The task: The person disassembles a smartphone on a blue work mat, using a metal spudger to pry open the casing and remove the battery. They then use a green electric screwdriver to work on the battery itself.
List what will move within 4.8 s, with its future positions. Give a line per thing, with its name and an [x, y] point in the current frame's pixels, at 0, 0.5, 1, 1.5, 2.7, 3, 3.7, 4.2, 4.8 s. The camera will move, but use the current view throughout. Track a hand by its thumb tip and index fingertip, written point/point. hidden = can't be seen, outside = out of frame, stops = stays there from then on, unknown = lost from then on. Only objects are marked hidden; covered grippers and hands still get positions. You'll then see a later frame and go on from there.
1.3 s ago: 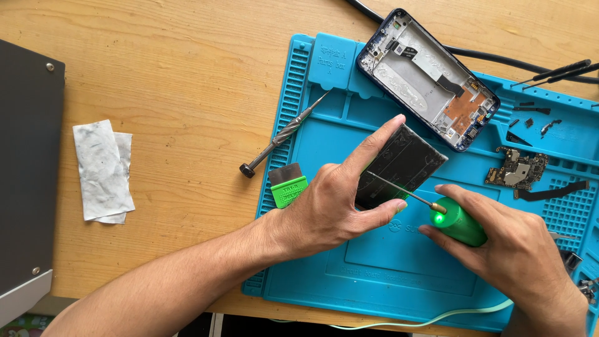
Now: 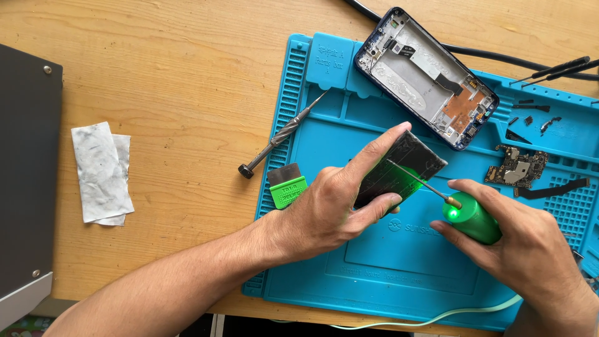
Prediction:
black phone battery: [401, 171] [400, 172] [400, 175] [400, 176] [401, 174] [400, 175] [403, 181] stops
left hand: [396, 202]/[403, 127] [394, 202]/[403, 130] [396, 205]/[406, 131] [396, 204]/[405, 130] [396, 202]/[404, 128] [397, 203]/[405, 130] [399, 206]/[410, 133] [400, 210]/[414, 136] [400, 211]/[414, 138]

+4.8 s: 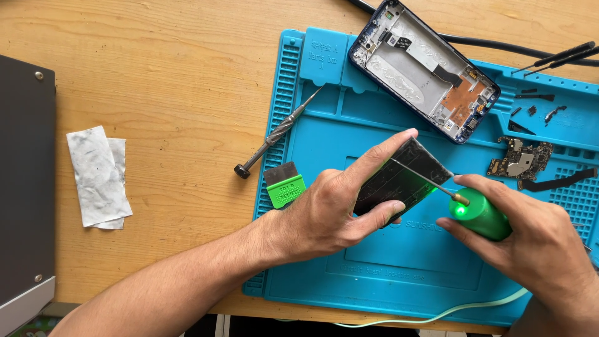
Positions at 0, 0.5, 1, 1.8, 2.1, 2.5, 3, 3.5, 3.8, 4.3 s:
green electric screwdriver: [479, 214] [479, 215] [484, 213] [474, 218] [472, 219] [477, 218] [471, 222] [463, 226] stops
right hand: [448, 227]/[462, 179] [446, 230]/[460, 183] [448, 227]/[463, 181] [444, 233]/[457, 184] [442, 234]/[454, 186] [443, 232]/[456, 186] [439, 240]/[450, 190] [438, 240]/[440, 196] stops

